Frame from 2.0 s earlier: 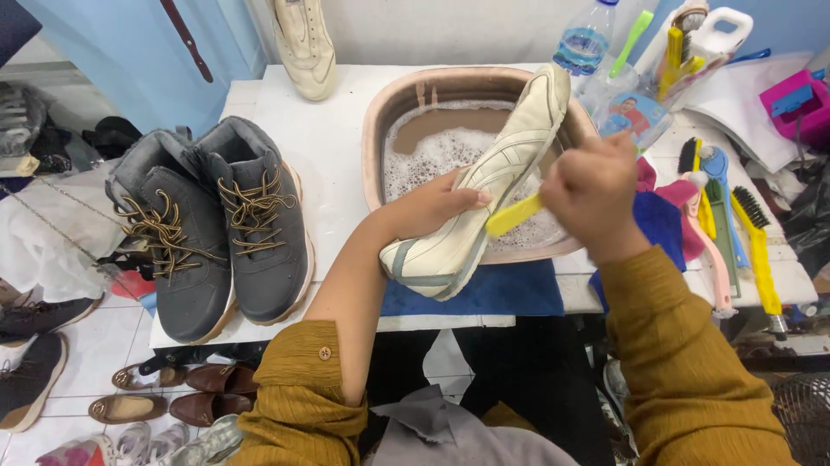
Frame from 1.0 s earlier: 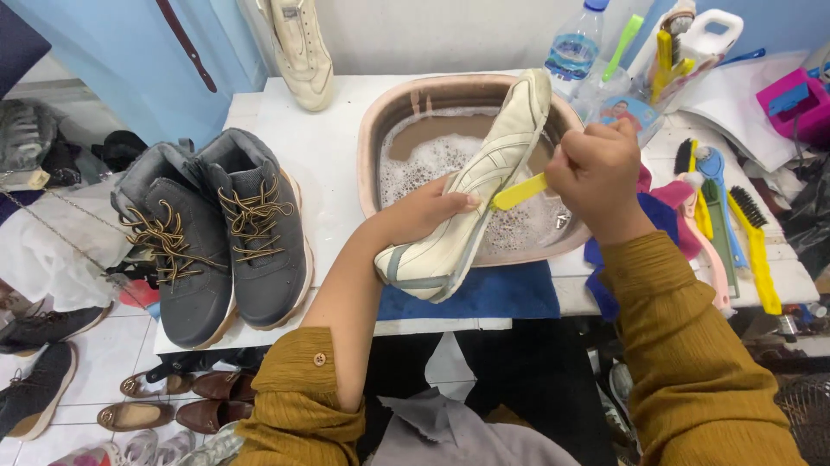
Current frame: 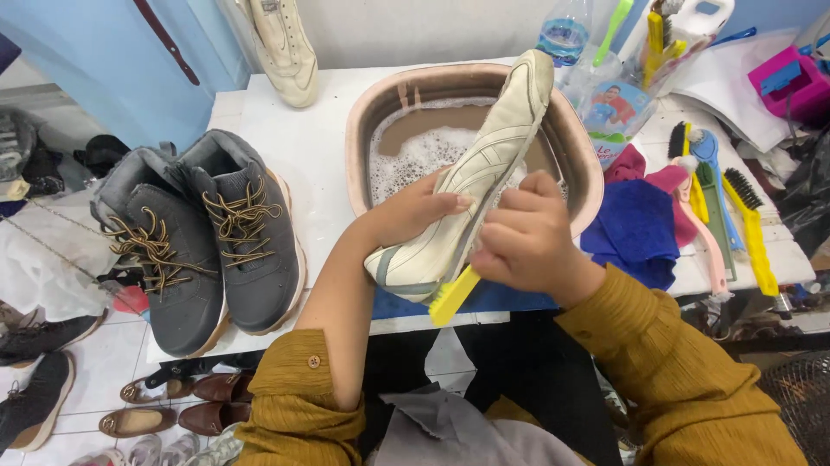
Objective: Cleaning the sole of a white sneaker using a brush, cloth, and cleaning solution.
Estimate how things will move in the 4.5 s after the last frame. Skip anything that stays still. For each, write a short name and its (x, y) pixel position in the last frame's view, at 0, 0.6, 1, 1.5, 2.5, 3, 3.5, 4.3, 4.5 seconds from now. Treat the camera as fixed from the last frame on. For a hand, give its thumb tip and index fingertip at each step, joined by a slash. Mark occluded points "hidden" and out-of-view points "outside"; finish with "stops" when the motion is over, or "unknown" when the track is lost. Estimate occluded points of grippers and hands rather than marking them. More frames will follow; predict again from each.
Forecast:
white sneaker with grey stripes: (467, 185) (459, 182) (434, 171) (427, 227) (368, 278) (369, 304) (328, 343) (289, 368) (388, 321)
small yellow brush: (458, 293) (657, 226) (557, 253) stops
royal blue cloth: (635, 230) (635, 230) (635, 230) (713, 301) (581, 342) (500, 324) (574, 326) (535, 302) (495, 354)
left hand: (469, 200)/(483, 177) (457, 203)/(472, 171) (438, 202)/(443, 144) (463, 291)/(397, 204) (467, 357)/(402, 290) (470, 374)/(386, 307) (461, 401)/(389, 313) (425, 417)/(329, 334) (501, 414)/(438, 305)
right hand: (483, 218)/(514, 232) (655, 251)/(669, 245) (614, 229)/(658, 208) (801, 287)/(766, 265) (624, 316)/(620, 297) (515, 376)/(493, 367) (568, 347)/(551, 328) (542, 364)/(556, 319) (536, 373)/(551, 326)

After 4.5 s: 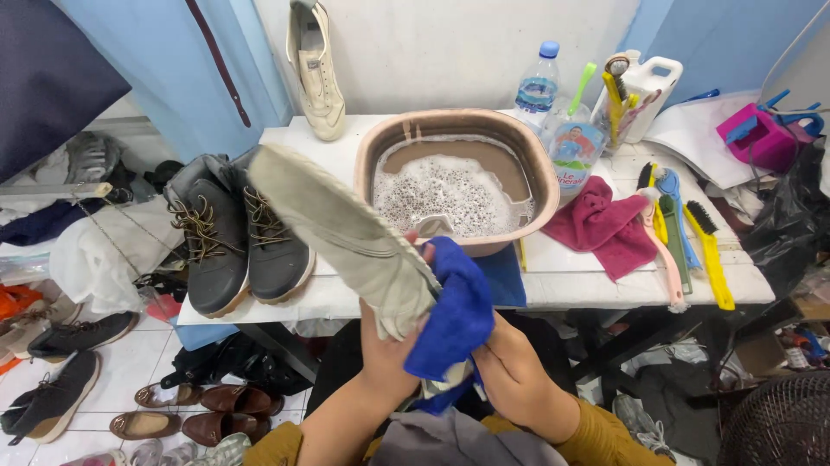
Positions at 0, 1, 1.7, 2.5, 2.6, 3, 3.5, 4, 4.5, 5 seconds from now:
white sneaker with grey stripes: (353, 246) (465, 285) (223, 238) (400, 289) (403, 285) (445, 300) (349, 213) (354, 81) (398, 70) (390, 57)
royal blue cloth: (451, 317) (629, 228) (478, 353) (504, 322) (559, 278) (498, 262) (560, 227) stops
left hand: (427, 317)/(393, 246) (478, 344)/(471, 291) (237, 284)/(266, 201) (382, 313)/(444, 288) (394, 320)/(460, 313) (459, 361)/(469, 319) (368, 246)/(342, 196) (366, 79)/(326, 61) (412, 78)/(379, 54) (405, 76)/(369, 51)
right hand: (487, 339)/(498, 296) (582, 233)/(572, 199) (513, 344)/(493, 314) (550, 300)/(516, 270) (636, 289)/(584, 229) (520, 275)/(504, 255) (610, 215)/(616, 213) (481, 154)/(487, 163) (448, 53)/(435, 79) (419, 141)/(449, 91)

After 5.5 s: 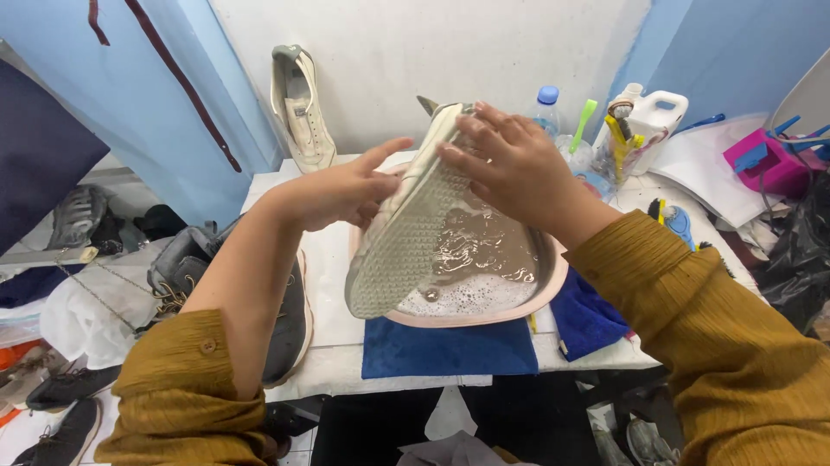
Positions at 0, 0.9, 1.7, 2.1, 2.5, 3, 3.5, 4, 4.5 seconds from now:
white sneaker with grey stripes: (409, 217) (403, 156) (426, 141) (444, 141) (418, 150) (433, 158) (436, 158) (434, 160) (357, 188)
left hand: (403, 183)/(415, 143) (409, 130)/(384, 128) (418, 135)/(383, 102) (432, 192)/(429, 144) (467, 208)/(425, 164) (467, 216)/(431, 170) (469, 219)/(433, 172) (469, 218)/(426, 169) (319, 204)/(348, 169)
right hand: (469, 164)/(440, 145) (443, 140)/(431, 159) (460, 227)/(467, 200) (479, 218)/(492, 196) (482, 221)/(497, 199) (482, 225)/(499, 201) (483, 227)/(501, 202) (483, 230)/(499, 204) (576, 295)/(592, 286)

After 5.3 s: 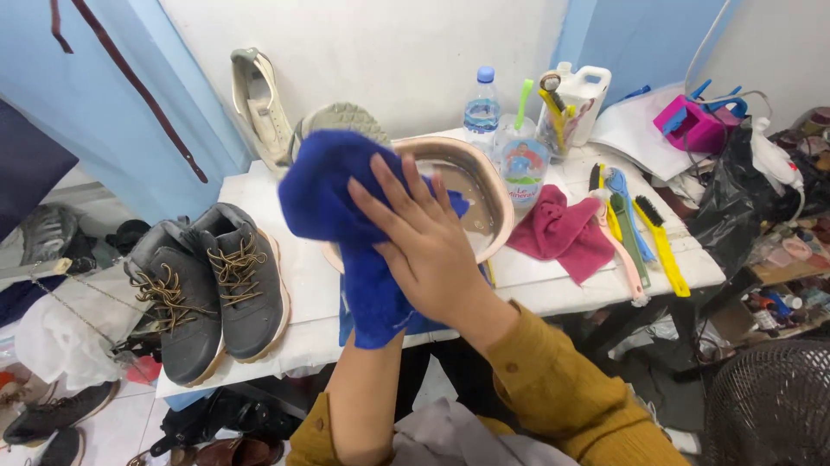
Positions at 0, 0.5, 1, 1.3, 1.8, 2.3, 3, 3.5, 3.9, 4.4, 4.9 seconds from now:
white sneaker with grey stripes: (340, 129) (287, 220) (346, 248) (327, 252) (399, 243) (431, 271) (351, 244) (421, 290) (351, 237) (285, 244) (367, 265)
royal blue cloth: (350, 220) (507, 266) (484, 295) (444, 321) (466, 277) (466, 252) (409, 346) (470, 247) (402, 269) (467, 293) (450, 330)
left hand: (311, 222)/(345, 178) (270, 273)/(298, 203) (307, 283)/(330, 227) (304, 291)/(325, 232) (395, 281)/(394, 255) (439, 306)/(448, 271) (352, 301)/(337, 264) (444, 339)/(439, 331) (365, 323)/(365, 266) (281, 315)/(292, 277) (343, 335)/(349, 283)
right hand: (376, 236)/(353, 186) (434, 292)/(440, 231) (507, 238)/(494, 239) (468, 249)/(455, 266) (454, 280)/(469, 220) (487, 248)/(493, 214) (422, 358)/(403, 339) (489, 209)/(465, 179) (414, 325)/(400, 291) (521, 314)/(524, 264) (400, 375)/(398, 347)

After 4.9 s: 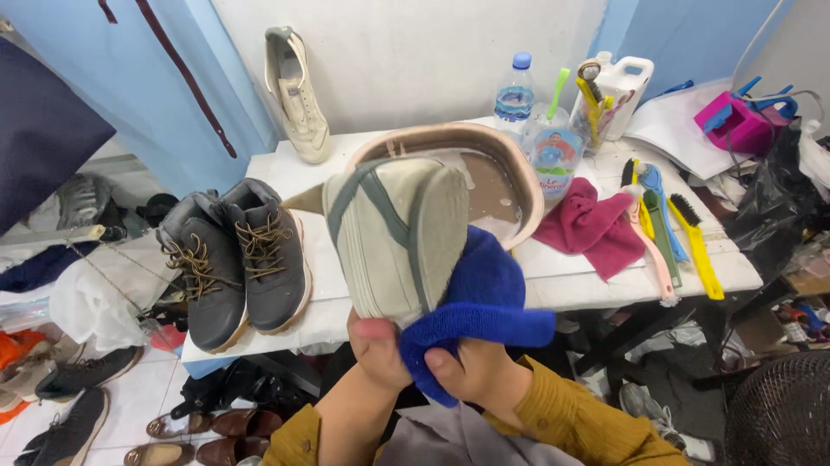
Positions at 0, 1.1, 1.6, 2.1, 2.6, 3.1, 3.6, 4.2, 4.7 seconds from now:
white sneaker with grey stripes: (396, 239) (485, 312) (462, 351) (426, 327) (334, 300) (382, 165) (399, 166) (415, 201) (421, 250)
small yellow brush: (513, 259) (513, 259) (513, 259) (513, 259) (513, 259) (560, 203) (555, 130) (556, 87) (476, 184)
royal blue cloth: (473, 311) (620, 263) (541, 239) (608, 243) (567, 210) stops
left hand: (370, 307)/(376, 258) (419, 314)/(502, 347) (479, 371)/(463, 277) (401, 359)/(443, 320) (301, 317)/(374, 297) (358, 152)/(410, 172) (390, 143)/(423, 161) (408, 180)/(445, 212) (425, 223)/(436, 256)
right hand: (423, 352)/(420, 325) (583, 245)/(561, 234) (603, 221)/(575, 182) (613, 237)/(638, 228) (541, 253)/(543, 249) (579, 241)/(575, 236) (593, 111)/(597, 120) (615, 101)/(619, 108) (523, 180)/(538, 205)

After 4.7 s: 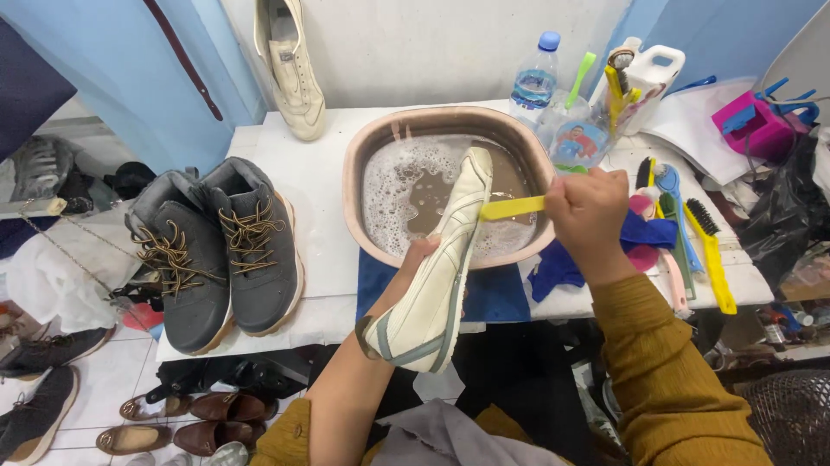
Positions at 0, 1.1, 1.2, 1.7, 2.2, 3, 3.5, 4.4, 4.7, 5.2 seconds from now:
white sneaker with grey stripes: (434, 265) (448, 269) (450, 265) (448, 267) (448, 266) (446, 266) (441, 280) (476, 268) stops
small yellow brush: (515, 207) (493, 277) (493, 275) (493, 273) (478, 301) (482, 303) (557, 278) outside (580, 458) (564, 462)
left hand: (441, 235)/(451, 273) (456, 237)/(468, 258) (453, 238)/(462, 260) (460, 241)/(460, 268) (450, 232)/(454, 258) (455, 252)/(473, 265) (448, 256)/(472, 258) (492, 283)/(486, 263) (483, 287)/(470, 260) (471, 293)/(446, 256)
right hand: (548, 190)/(562, 220) (513, 242)/(533, 264) (515, 242)/(535, 264) (508, 254)/(526, 267) (499, 257)/(519, 275) (513, 246)/(533, 268) (591, 231)/(583, 252) (637, 317)/(651, 341) (624, 321)/(638, 347) (593, 334)/(603, 342)

